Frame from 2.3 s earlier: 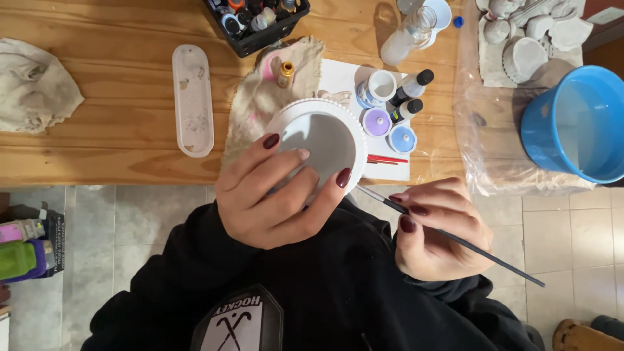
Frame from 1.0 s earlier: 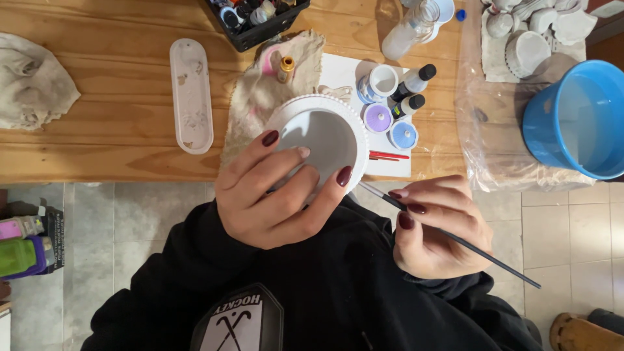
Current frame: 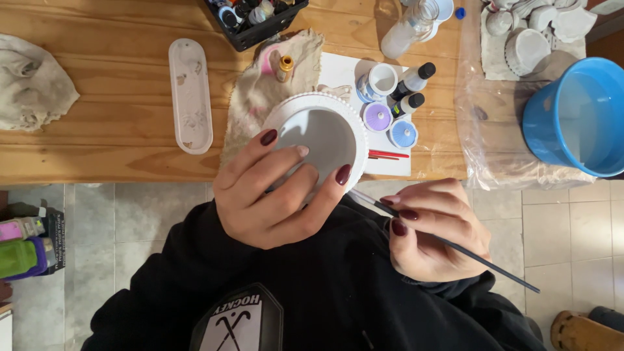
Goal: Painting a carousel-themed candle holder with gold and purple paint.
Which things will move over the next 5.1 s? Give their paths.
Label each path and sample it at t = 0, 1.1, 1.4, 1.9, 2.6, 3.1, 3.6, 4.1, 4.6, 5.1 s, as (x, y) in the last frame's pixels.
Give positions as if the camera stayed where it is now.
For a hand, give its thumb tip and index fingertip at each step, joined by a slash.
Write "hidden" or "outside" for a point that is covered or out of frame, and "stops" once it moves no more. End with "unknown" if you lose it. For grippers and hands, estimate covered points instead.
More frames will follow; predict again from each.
purple and gold carousel candle holder: (316, 146) (317, 146) (318, 147) (318, 146) (316, 145) (318, 146) (318, 146) (312, 141) (303, 130) (303, 130)
black-handled paintbrush: (442, 240) (441, 240) (444, 239) (449, 234) (448, 236) (450, 241) (443, 246) (446, 249) (422, 245) (426, 244)
left hand: (325, 170)/(339, 181) (323, 171)/(343, 181) (322, 171)/(342, 181) (323, 173)/(344, 182) (321, 170)/(342, 181) (322, 172)/(343, 180) (321, 169)/(345, 178) (319, 168)/(339, 174) (319, 160)/(337, 145) (323, 157)/(340, 146)
right hand: (391, 216)/(410, 212) (392, 214)/(409, 210) (395, 211)/(411, 209) (405, 207)/(421, 202) (408, 210)/(425, 206) (400, 214)/(417, 212) (391, 216)/(411, 216) (393, 221)/(410, 218) (378, 204)/(398, 207) (379, 206)/(398, 207)

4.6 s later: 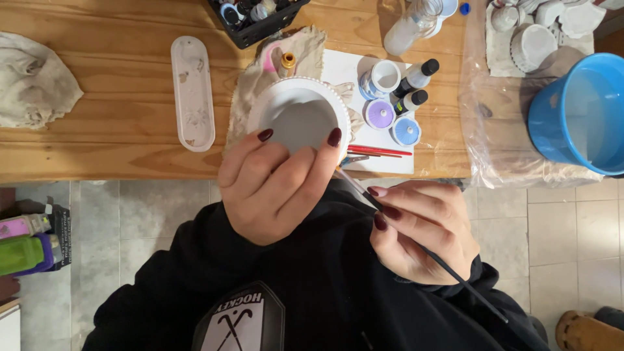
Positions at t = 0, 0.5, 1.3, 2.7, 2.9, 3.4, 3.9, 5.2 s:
purple and gold carousel candle holder: (300, 129) (300, 129) (300, 129) (321, 141) (323, 143) (323, 147) (321, 153) (321, 153)
black-handled paintbrush: (421, 245) (425, 243) (428, 241) (437, 237) (437, 239) (435, 244) (437, 209) (437, 209)
left hand: (317, 159)/(334, 143) (320, 156)/(337, 144) (322, 155)/(335, 142) (335, 182)/(308, 141) (338, 184)/(307, 140) (336, 185)/(305, 138) (333, 183)/(305, 132) (330, 179)/(305, 127)
right hand: (377, 203)/(396, 206) (378, 205)/(397, 205) (385, 205)/(404, 205) (394, 208)/(410, 207) (393, 209)/(409, 208) (387, 211)/(405, 211) (399, 195)/(411, 193) (408, 192)/(420, 190)

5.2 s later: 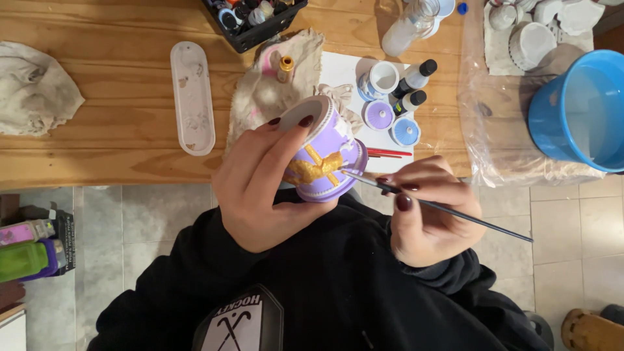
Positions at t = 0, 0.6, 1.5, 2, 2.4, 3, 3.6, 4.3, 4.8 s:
purple and gold carousel candle holder: (319, 151) (255, 137) (248, 126) (254, 135) (317, 195) (344, 208) (347, 211) (342, 209) (338, 209)
black-handled paintbrush: (435, 206) (348, 101) (305, 101) (375, 74) (477, 174) (493, 197) (493, 194) (491, 197) (488, 200)
left hand: (329, 178)/(302, 126) (272, 155)/(246, 106) (260, 144)/(242, 101) (267, 159)/(255, 107) (316, 239)/(335, 177) (348, 252)/(356, 180) (352, 253)/(354, 180) (352, 250)/(350, 183) (346, 248)/(352, 177)
right hand: (405, 189)/(418, 186) (336, 111)/(330, 103) (297, 112)/(294, 107) (354, 83)/(355, 77) (426, 188)/(425, 188) (440, 213)/(440, 207) (437, 210)/(435, 209) (431, 214)/(428, 210) (428, 214)/(427, 205)

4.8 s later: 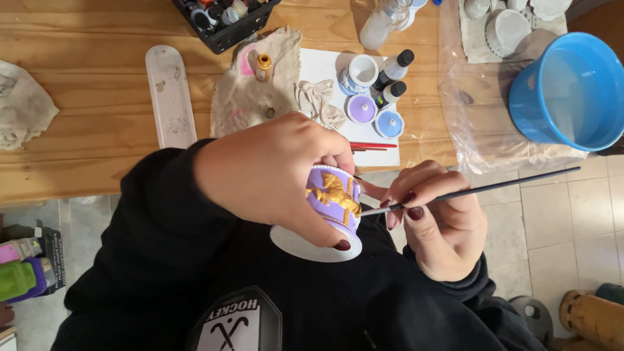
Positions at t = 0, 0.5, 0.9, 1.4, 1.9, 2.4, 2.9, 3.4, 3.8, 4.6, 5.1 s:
purple and gold carousel candle holder: (327, 210) (327, 212) (329, 218) (330, 212) (327, 213) (328, 215) (329, 197) (330, 207) stops
black-handled paintbrush: (469, 191) (471, 193) (474, 192) (460, 193) (455, 193) (456, 192) (467, 180) (464, 177) (467, 185) (461, 188) (459, 187)
left hand: (336, 248)/(338, 177) (337, 251)/(341, 182) (321, 247)/(352, 187) (322, 236)/(353, 175) (321, 237)/(351, 177) (321, 240)/(351, 179) (341, 228)/(337, 171) (340, 246)/(329, 175) (342, 239)/(333, 175) (340, 237)/(326, 181) (339, 236)/(326, 180)
right hand: (413, 209)/(412, 200) (418, 211)/(419, 201) (434, 211)/(428, 200) (420, 203)/(419, 193) (412, 202)/(408, 197) (414, 202)/(414, 194) (419, 198)/(419, 191) (422, 198)/(422, 187) (410, 200)/(411, 190) (396, 199)/(403, 194) (394, 199)/(400, 194)

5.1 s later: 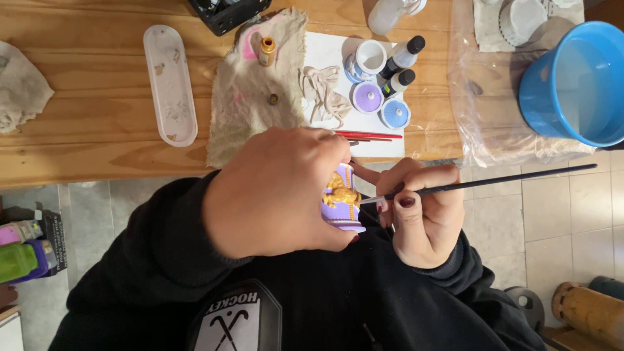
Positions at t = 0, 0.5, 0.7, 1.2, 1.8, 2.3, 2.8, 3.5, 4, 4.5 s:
purple and gold carousel candle holder: (337, 197) (338, 198) (339, 198) (339, 197) (339, 196) (339, 196) (335, 200) (329, 203) (325, 204) (322, 204)
black-handled paintbrush: (476, 183) (477, 185) (481, 187) (482, 188) (485, 192) (484, 192) (486, 197) (479, 204) (478, 210) (476, 210)
left hand: (347, 231)/(335, 172) (347, 232)/(337, 172) (351, 232)/(333, 174) (355, 228)/(331, 174) (353, 229)/(333, 173) (349, 231)/(338, 168) (348, 238)/(340, 169) (343, 237)/(332, 175) (339, 243)/(335, 180) (333, 241)/(335, 182)
right hand: (406, 193)/(412, 188) (407, 194)/(412, 190) (409, 196)/(413, 190) (408, 199)/(412, 193) (412, 200)/(415, 192) (413, 201)/(415, 193) (416, 207)/(417, 196) (411, 212)/(414, 200) (415, 217)/(415, 202) (414, 218)/(413, 203)

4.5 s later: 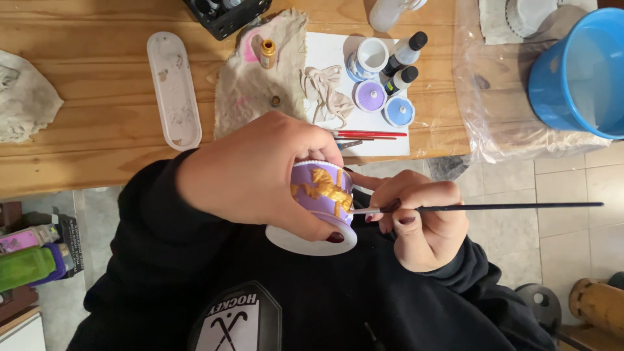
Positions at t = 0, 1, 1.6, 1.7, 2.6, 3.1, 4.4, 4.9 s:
purple and gold carousel candle holder: (318, 205) (338, 162) (345, 144) (348, 148) (345, 149) (323, 146) (334, 138) (332, 138)
black-handled paintbrush: (475, 208) (540, 219) (476, 250) (473, 250) (479, 252) (477, 250) (454, 236) (435, 241)
left hand: (329, 242)/(332, 182) (343, 202)/(342, 131) (345, 197)/(323, 147) (350, 201)/(327, 153) (343, 195)/(337, 177) (334, 181)/(351, 190) (347, 173)/(309, 129) (348, 175)/(308, 131)
right hand: (411, 217)/(411, 201) (498, 209)/(509, 194) (443, 227)/(460, 228) (432, 222)/(450, 226) (434, 223)/(450, 225) (432, 219)/(449, 222) (419, 203)/(436, 208) (399, 205)/(413, 212)

